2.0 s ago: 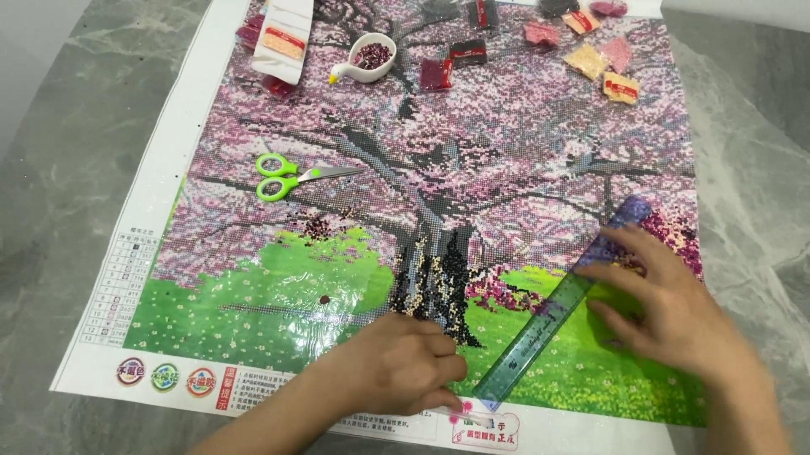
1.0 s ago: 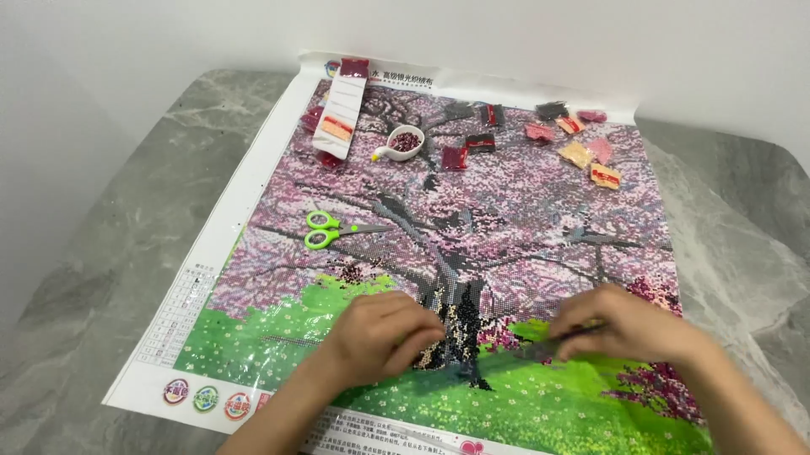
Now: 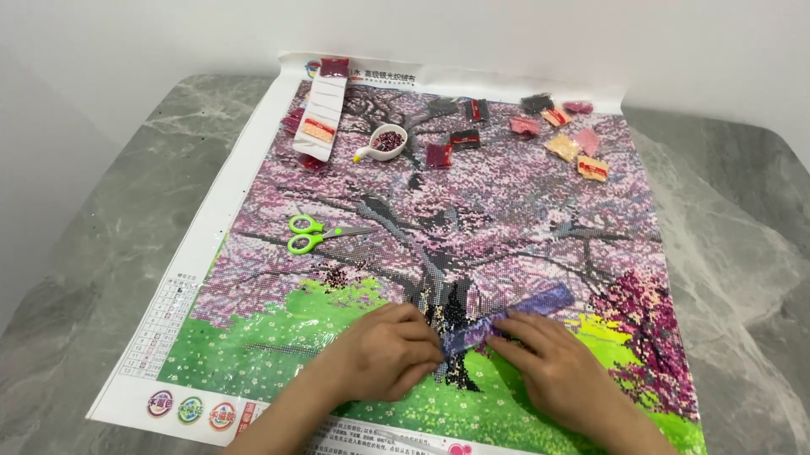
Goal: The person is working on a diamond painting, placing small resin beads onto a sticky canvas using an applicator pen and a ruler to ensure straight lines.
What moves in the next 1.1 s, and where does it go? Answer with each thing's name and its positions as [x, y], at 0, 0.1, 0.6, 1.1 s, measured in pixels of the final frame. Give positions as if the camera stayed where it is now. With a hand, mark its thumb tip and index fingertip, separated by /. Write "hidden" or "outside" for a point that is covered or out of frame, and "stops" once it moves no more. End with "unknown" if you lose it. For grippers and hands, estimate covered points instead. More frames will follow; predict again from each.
left hand: [439, 365]/[444, 362] [442, 365]/[444, 365] [455, 343]/[465, 349] [430, 371]/[417, 373]

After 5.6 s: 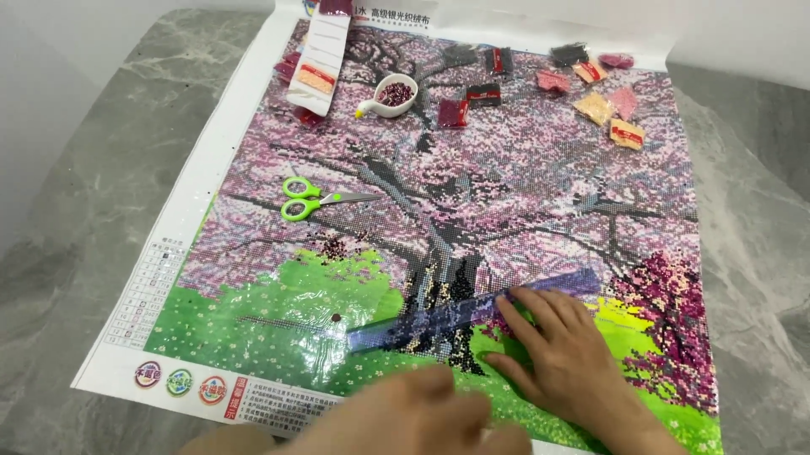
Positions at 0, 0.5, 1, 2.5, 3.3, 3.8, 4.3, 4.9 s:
translucent blue plastic ruler: [472, 311] [475, 306] [474, 310] [475, 313] [473, 313] [466, 314] [469, 316] [488, 353]
left hand: outside [426, 334]/[422, 344] [405, 325]/[407, 337] [404, 341]/[422, 332] [386, 353]/[380, 340] [379, 355]/[369, 343] [388, 346]/[373, 338] unknown
right hand: [489, 361]/[499, 301] [484, 361]/[496, 299] [484, 363]/[493, 300] [486, 364]/[493, 303] [495, 348]/[501, 305] [527, 319]/[541, 293] [465, 371]/[473, 318] [476, 381]/[499, 362]

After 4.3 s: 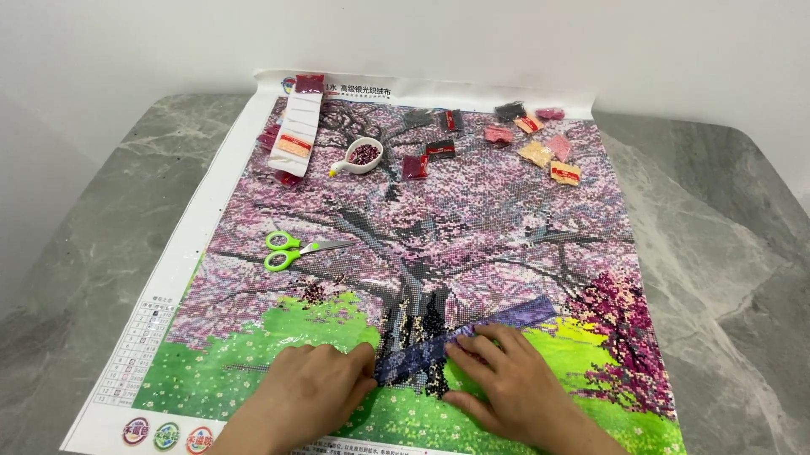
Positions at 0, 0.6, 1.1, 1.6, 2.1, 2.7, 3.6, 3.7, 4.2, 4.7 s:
translucent blue plastic ruler: [445, 346] [466, 378] [505, 394] [503, 417] stops
white translucent applicator pen: hidden hidden hidden [404, 357] [412, 359] [378, 387] [397, 410] [398, 414] [380, 364] [355, 333]
right hand: [443, 398]/[447, 347] [452, 405]/[473, 386] [443, 433]/[470, 401] [435, 448]/[421, 387] [436, 451]/[416, 386] [464, 402]/[462, 402] [463, 400]/[456, 400] [463, 399]/[456, 401] [477, 384]/[458, 356] [489, 357]/[489, 349]

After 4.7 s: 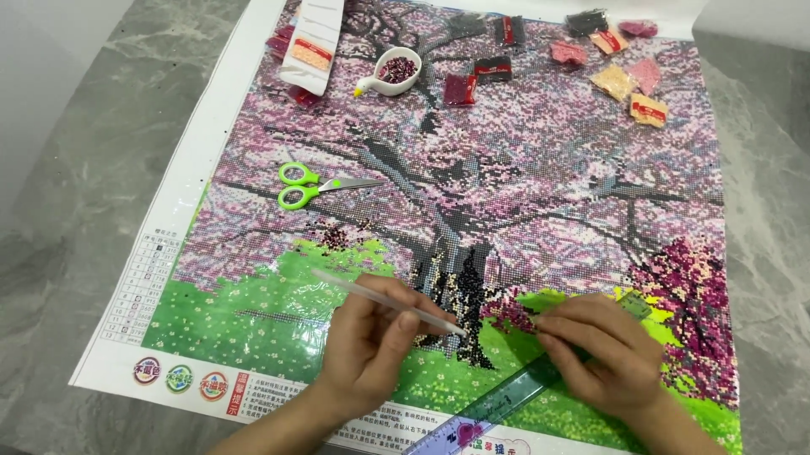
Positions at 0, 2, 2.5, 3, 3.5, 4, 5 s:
white translucent applicator pen: [386, 301] [490, 270] [500, 279] [485, 255] [509, 287] [511, 291] [492, 252]
left hand: [414, 317]/[417, 306] [510, 284]/[514, 275] [518, 289]/[522, 280] [508, 272]/[509, 266] [527, 292]/[532, 286] [528, 294]/[533, 289] [513, 274]/[515, 269]

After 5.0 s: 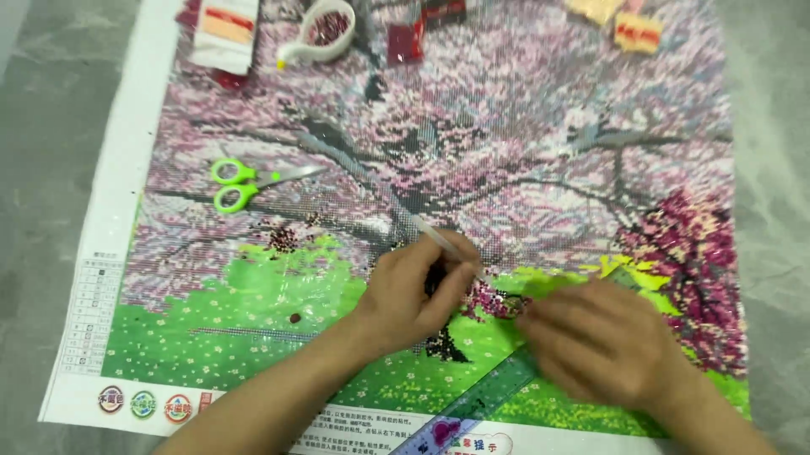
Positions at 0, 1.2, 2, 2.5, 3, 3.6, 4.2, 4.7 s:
translucent blue plastic ruler: [509, 377] [538, 349] [454, 320] [464, 315] [468, 311] [473, 310] [490, 340] [511, 352]
white translucent applicator pen: [445, 245] [447, 240] [457, 262] [451, 378] hidden hidden [458, 382] [226, 438]
left hand: [469, 269]/[473, 262] [468, 264]/[472, 255] [459, 288]/[476, 294] [441, 366]/[419, 374] [428, 391]/[421, 374] [460, 412]/[451, 395] [411, 402]/[447, 375] [254, 434]/[279, 417]
right hand: [524, 344]/[519, 331] [498, 403]/[500, 402] [474, 378]/[467, 334] [489, 371]/[479, 324] [499, 335]/[493, 305] [500, 343]/[495, 305] [508, 368]/[510, 330] [487, 390]/[476, 348]

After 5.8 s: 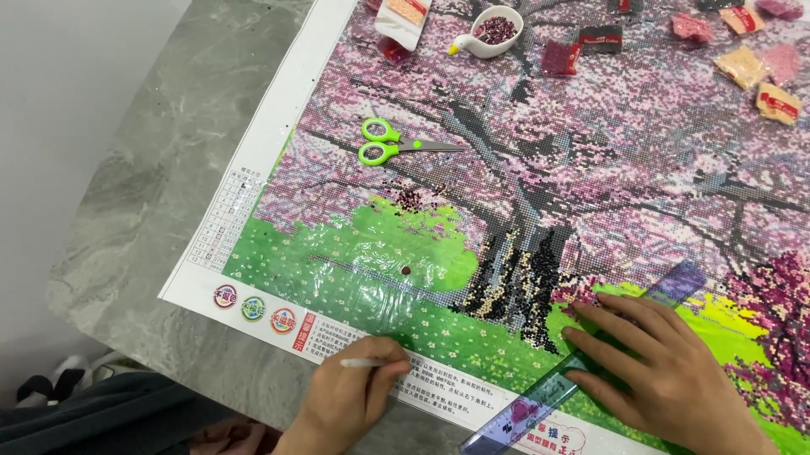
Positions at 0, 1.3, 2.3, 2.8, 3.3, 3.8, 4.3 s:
white translucent applicator pen: [373, 363] [378, 338] [591, 378] [666, 436] [654, 432] [574, 385] [558, 322]
left hand: [402, 363]/[400, 359] [410, 347]/[413, 350] [659, 427]/[648, 408] outside outside/[670, 447] [630, 380]/[626, 391] [610, 343]/[579, 325]
right hand: [569, 380]/[565, 333] [524, 428]/[511, 339] [720, 435]/[703, 433] [695, 406]/[687, 400] [685, 401]/[680, 393] [698, 403]/[645, 364] [699, 372]/[650, 328]

